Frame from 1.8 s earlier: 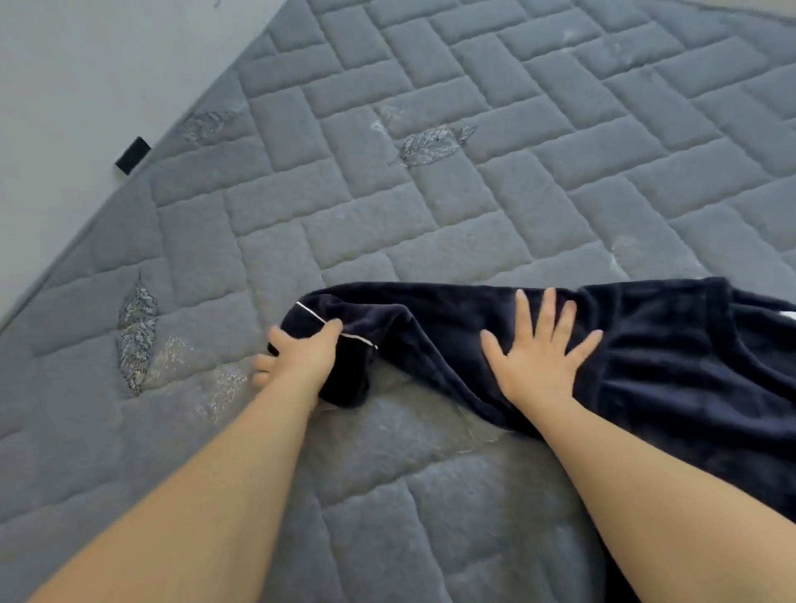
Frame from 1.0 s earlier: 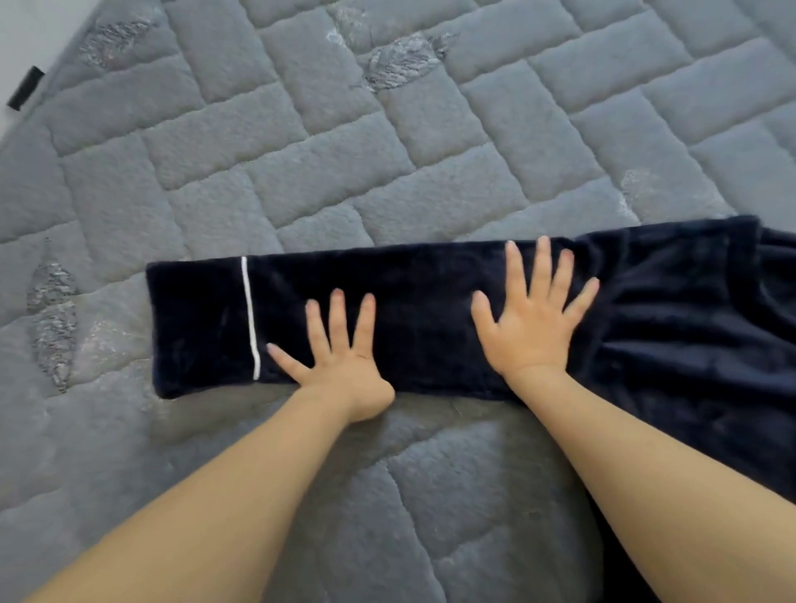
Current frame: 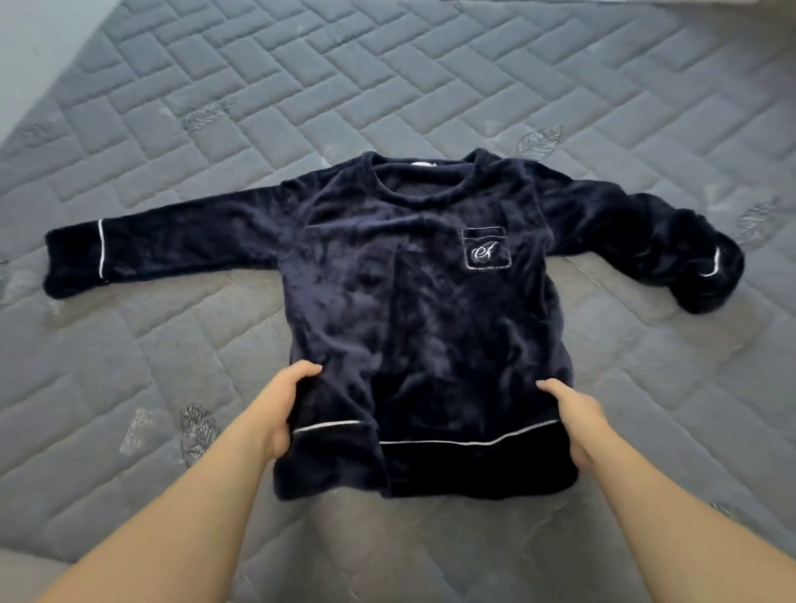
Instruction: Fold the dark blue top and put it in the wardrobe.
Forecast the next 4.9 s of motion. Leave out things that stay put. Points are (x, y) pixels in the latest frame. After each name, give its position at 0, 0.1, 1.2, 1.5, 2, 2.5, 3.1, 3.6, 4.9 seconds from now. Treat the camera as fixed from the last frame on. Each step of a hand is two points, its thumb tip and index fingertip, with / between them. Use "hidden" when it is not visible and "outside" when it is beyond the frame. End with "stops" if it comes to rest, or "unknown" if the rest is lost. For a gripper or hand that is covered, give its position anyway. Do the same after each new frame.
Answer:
dark blue velvet top: (423, 317) (428, 318) (411, 389) (415, 370) (413, 331) (394, 293) (437, 326) (451, 278) (475, 300)
left hand: (329, 372)/(342, 382) (336, 375)/(348, 376) (312, 424)/(301, 393) (396, 355)/(368, 323) (384, 232)/(368, 209) (381, 180)/(361, 188) (424, 235)/(422, 215) (609, 257)/(611, 227) (608, 284)/(588, 256)
right hand: (531, 384)/(538, 396) (522, 382)/(518, 385) (515, 430)/(535, 389) (455, 334)/(475, 302) (454, 237)/(473, 210) (460, 222)/(477, 201) (503, 209)/(507, 185) (695, 254)/(695, 263) (709, 285)/(722, 266)

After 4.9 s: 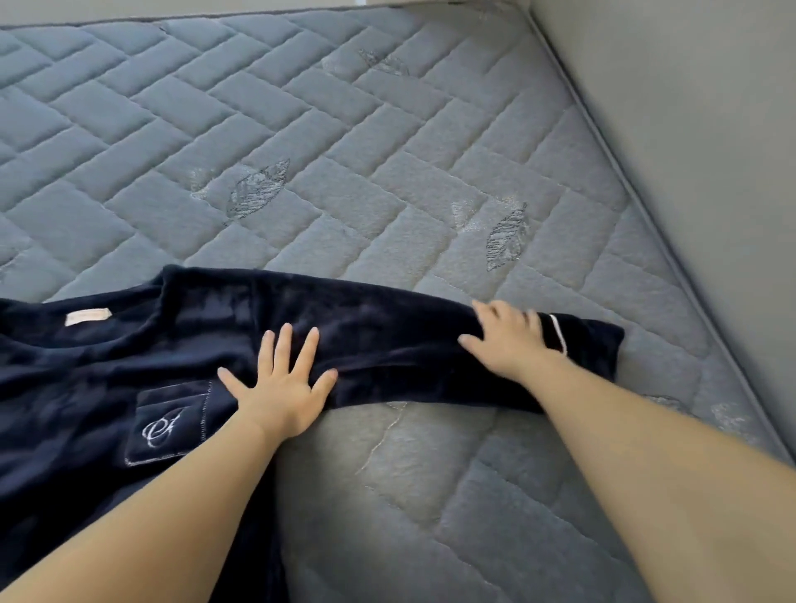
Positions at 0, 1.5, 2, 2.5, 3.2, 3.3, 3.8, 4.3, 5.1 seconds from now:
dark blue velvet top: (93, 479) (100, 497) (51, 427) (69, 440) outside outside outside outside (135, 430)
left hand: (336, 369)/(317, 330) (37, 340)/(17, 305) (8, 283)/(0, 305) (11, 259)/(28, 296) outside outside outside outside (466, 393)/(477, 356)
right hand: (459, 333)/(476, 301) (143, 297)/(186, 258) (163, 279)/(181, 278) (158, 272)/(172, 261) outside outside outside (93, 427)/(138, 385) (508, 455)/(574, 440)

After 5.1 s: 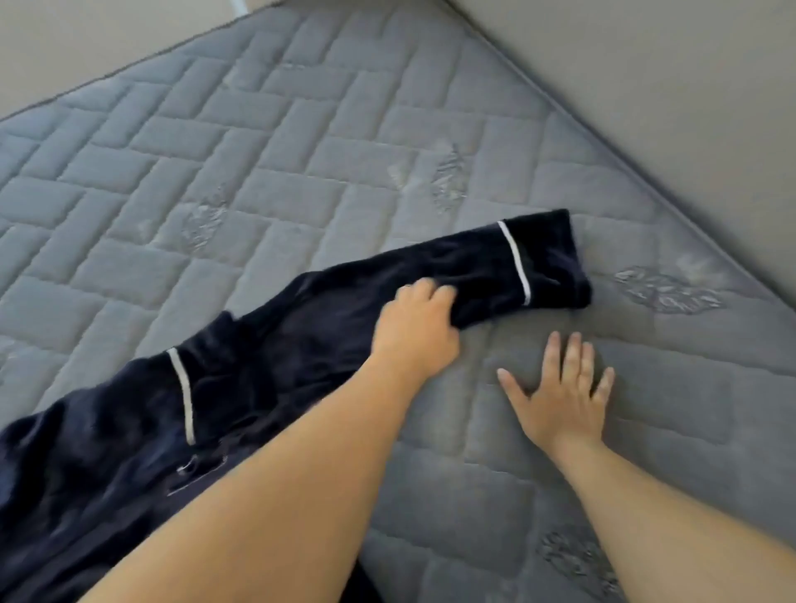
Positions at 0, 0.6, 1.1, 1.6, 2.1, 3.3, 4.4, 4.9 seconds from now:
dark blue velvet top: (162, 454) (309, 338) (235, 531) outside outside (154, 543) (109, 573) (98, 582)
left hand: (446, 325)/(446, 290) (531, 241)/(537, 248) (173, 342)/(183, 331) outside outside (137, 470)/(80, 403) (83, 441)/(90, 412) (32, 477)/(47, 449)
right hand: (507, 368)/(561, 333) (528, 370)/(569, 337) (304, 361)/(324, 293) (60, 535)/(61, 471) (101, 378)/(110, 318) (166, 437)/(163, 383) (84, 445)/(125, 412) (133, 446)/(118, 427)

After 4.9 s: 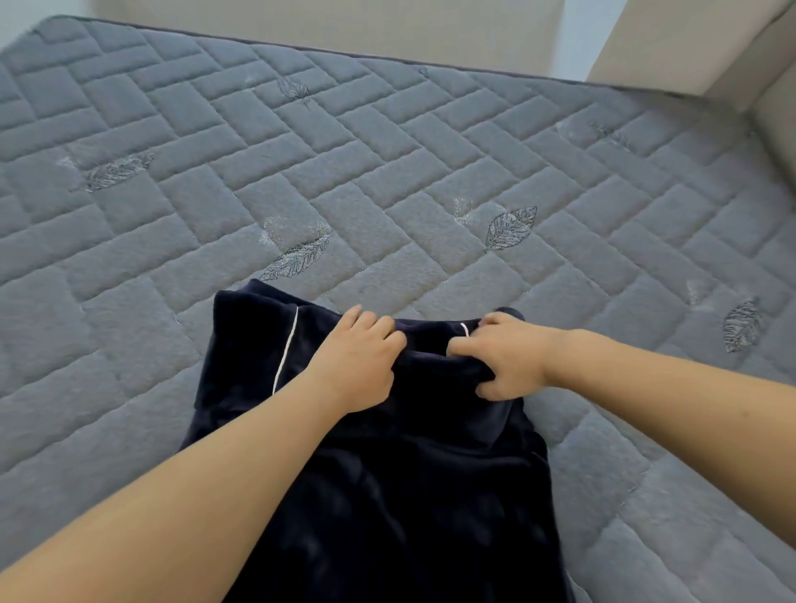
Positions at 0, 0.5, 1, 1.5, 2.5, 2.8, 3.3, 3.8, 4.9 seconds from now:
dark blue velvet top: (398, 479) (398, 466) (391, 462) (367, 457) (371, 515) (365, 561) outside (381, 429) (363, 400)
left hand: (388, 362)/(394, 345) (363, 329)/(344, 323) (349, 318)/(324, 321) (324, 355)/(300, 315) (297, 417)/(270, 373) (238, 567)/(183, 528) outside (170, 327)/(205, 321) (242, 305)/(221, 294)
right hand: (477, 392)/(452, 364) (473, 355)/(503, 343) (454, 337)/(480, 338) (421, 361)/(450, 323) (476, 441)/(519, 405) (503, 565)/(565, 568) outside (516, 384)/(535, 372) (489, 319)/(527, 315)

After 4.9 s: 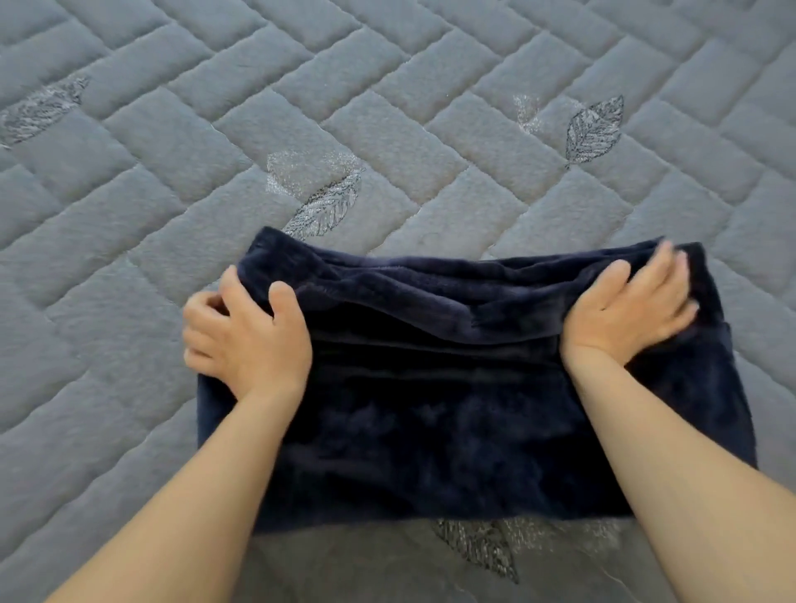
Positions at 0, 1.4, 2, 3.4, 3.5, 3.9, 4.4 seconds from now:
dark blue velvet top: (466, 392) (467, 399) (412, 434) outside outside outside outside
left hand: (276, 286)/(237, 274) (297, 357)/(199, 323) (296, 456)/(291, 442) unknown
right hand: (622, 260)/(667, 247) (438, 282)/(462, 231) (283, 365)/(254, 354) outside outside outside outside/(124, 446)

